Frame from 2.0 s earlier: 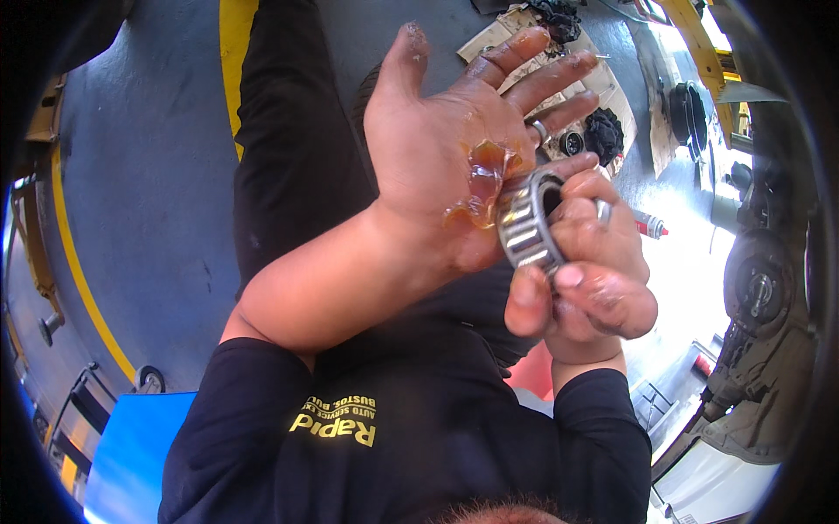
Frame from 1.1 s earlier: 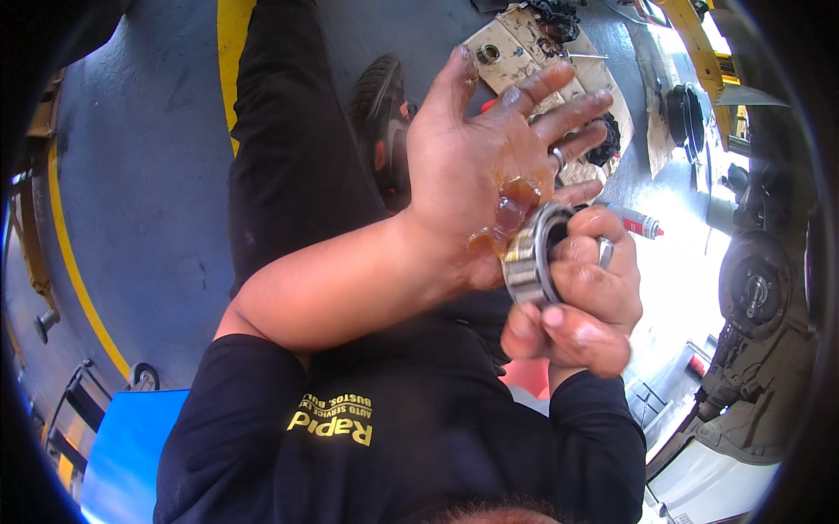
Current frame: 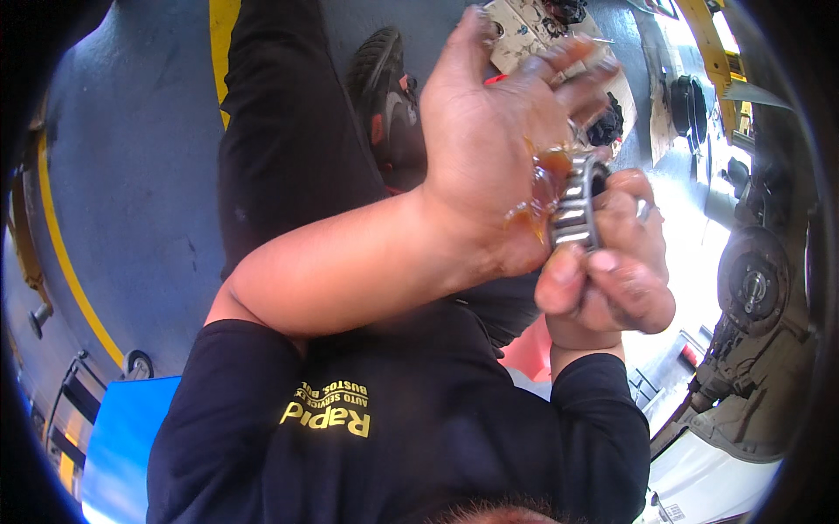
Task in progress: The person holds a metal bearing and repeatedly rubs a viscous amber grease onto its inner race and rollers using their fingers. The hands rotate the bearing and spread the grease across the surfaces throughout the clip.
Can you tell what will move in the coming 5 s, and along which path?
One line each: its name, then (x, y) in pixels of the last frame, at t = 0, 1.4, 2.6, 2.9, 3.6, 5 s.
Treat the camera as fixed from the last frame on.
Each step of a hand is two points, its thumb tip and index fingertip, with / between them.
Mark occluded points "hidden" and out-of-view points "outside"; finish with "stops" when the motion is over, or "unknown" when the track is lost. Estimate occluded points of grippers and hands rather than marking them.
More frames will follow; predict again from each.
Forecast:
tapered metal roller bearing: (578, 204) (605, 219) (576, 186) (569, 194) (547, 264) (559, 181)
left hand: (438, 11)/(595, 50) (457, 33)/(586, 64) (449, 28)/(570, 56) (453, 26)/(567, 53) (441, 18)/(547, 35) (343, 4)/outside
right hand: (562, 282)/(616, 266) (571, 319)/(655, 293) (552, 252)/(587, 257) (556, 241)/(584, 254) (626, 260)/(648, 248) (571, 194)/(605, 176)

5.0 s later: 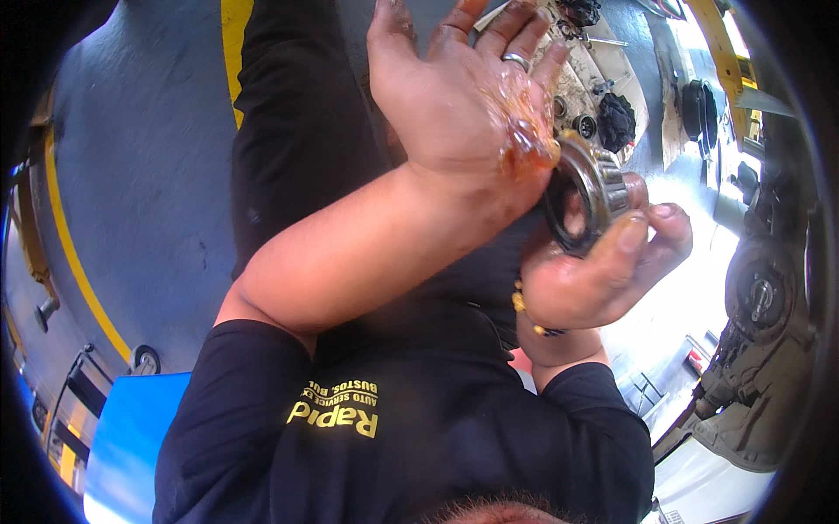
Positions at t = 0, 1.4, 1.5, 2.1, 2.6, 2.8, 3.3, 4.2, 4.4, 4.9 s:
tapered metal roller bearing: (586, 191) (657, 150) (649, 141) (618, 157) (591, 163) (586, 179) (641, 208) (621, 192) (619, 197) (599, 210)
left hand: (377, 0)/outside outside outside/(552, 4) outside unknown
right hand: (598, 205)/(631, 189) (704, 170)/(720, 161) (704, 172)/(719, 158) (684, 163)/(668, 151) (650, 172)/(653, 156) (634, 189)/(647, 164) (645, 264)/(705, 274) (642, 263)/(690, 262) (637, 259)/(684, 257) (577, 244)/(616, 245)

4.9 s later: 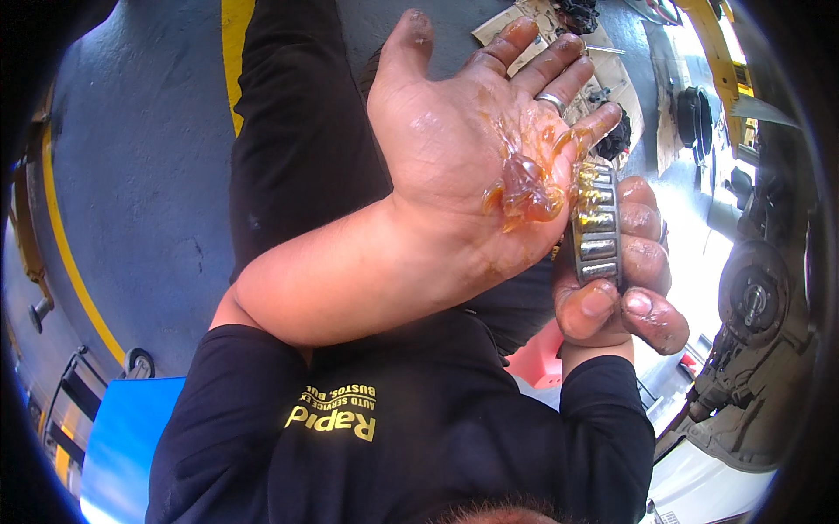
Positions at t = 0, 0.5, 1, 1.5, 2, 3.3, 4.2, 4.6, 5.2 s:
tapered metal roller bearing: (596, 224) (566, 268) (646, 241) (628, 172) (575, 161) (591, 188) (605, 178) (604, 166) (615, 165)
right hand: (574, 257)/(612, 258) (538, 310)/(577, 374) (690, 274)/(701, 258) (698, 190)/(691, 162) (649, 159)/(630, 146) (660, 192)/(675, 162) (657, 162)/(673, 143) (652, 158)/(684, 144) (656, 169)/(701, 160)

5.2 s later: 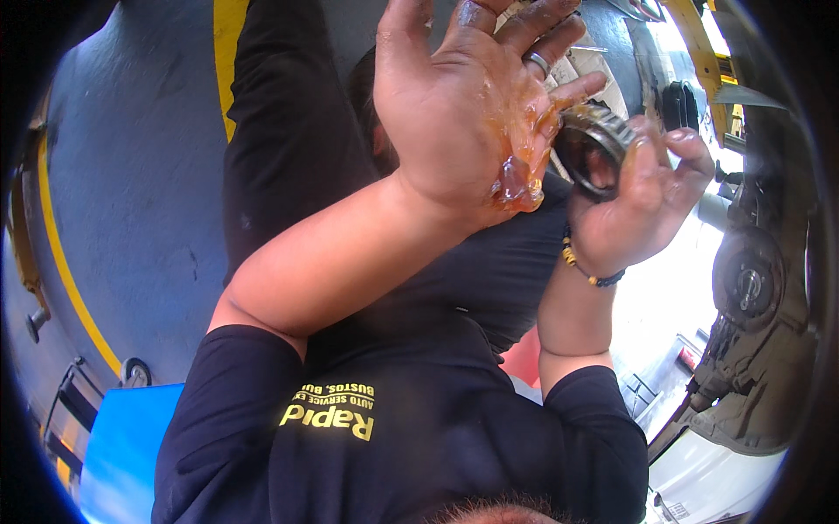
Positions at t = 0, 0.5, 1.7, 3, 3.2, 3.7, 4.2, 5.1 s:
tapered metal roller bearing: (594, 151) (568, 199) (567, 171) (553, 156) (546, 158) (594, 146) (586, 200) (575, 130)
left hand: outside outside (329, 13)/outside outside outside (415, 1)/(530, 7) (437, 16)/(556, 36) outside
right hand: (633, 150)/(679, 139) (611, 174)/(640, 131) (621, 153)/(629, 119) (583, 147)/(642, 120) (560, 176)/(633, 131) (642, 164)/(677, 154) (629, 234)/(663, 199) (632, 133)/(602, 99)

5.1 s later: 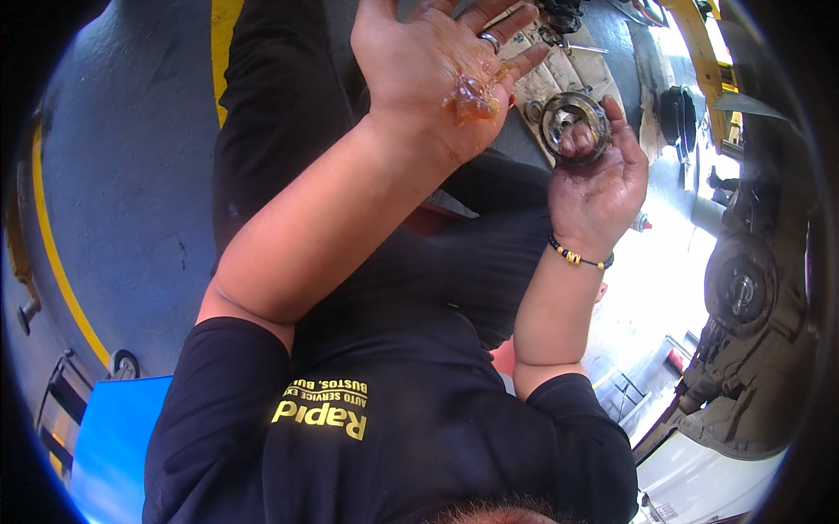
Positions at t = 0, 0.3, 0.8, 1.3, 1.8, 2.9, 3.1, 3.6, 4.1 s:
tapered metal roller bearing: (574, 127) (606, 151) (575, 142) (610, 145) (607, 166) (620, 152) (611, 162) (623, 157) (569, 150)
left hand: outside outside outside/(515, 3) outside/(558, 4) (434, 6)/(558, 18) outside outside/(536, 3) outside outside
right hand: (632, 132)/(602, 97) (685, 152)/(646, 106) (643, 156)/(647, 117) (654, 184)/(664, 139) (675, 185)/(677, 146) (688, 169)/(684, 142) (678, 189)/(681, 164) (693, 182)/(673, 163) (641, 173)/(638, 138)

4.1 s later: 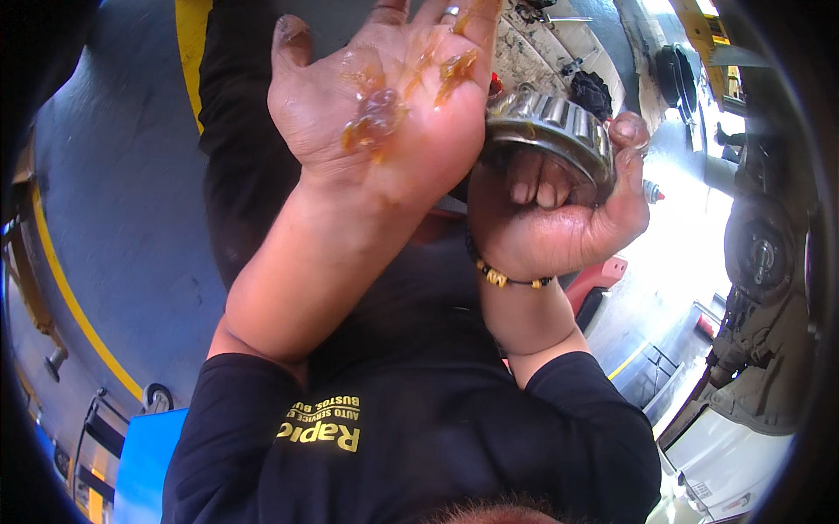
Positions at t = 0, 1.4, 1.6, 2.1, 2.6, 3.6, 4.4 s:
tapered metal roller bearing: (548, 144) (623, 83) (609, 88) (559, 71) (546, 121) (548, 150) (538, 142)
left hand: (301, 2)/outside outside outside unknown
right hand: (633, 160)/(625, 118) (683, 96)/(668, 63) (667, 99)/(648, 67) (647, 80)/(602, 35) (651, 144)/(641, 77) (626, 146)/(631, 88) (590, 107)/(601, 78)

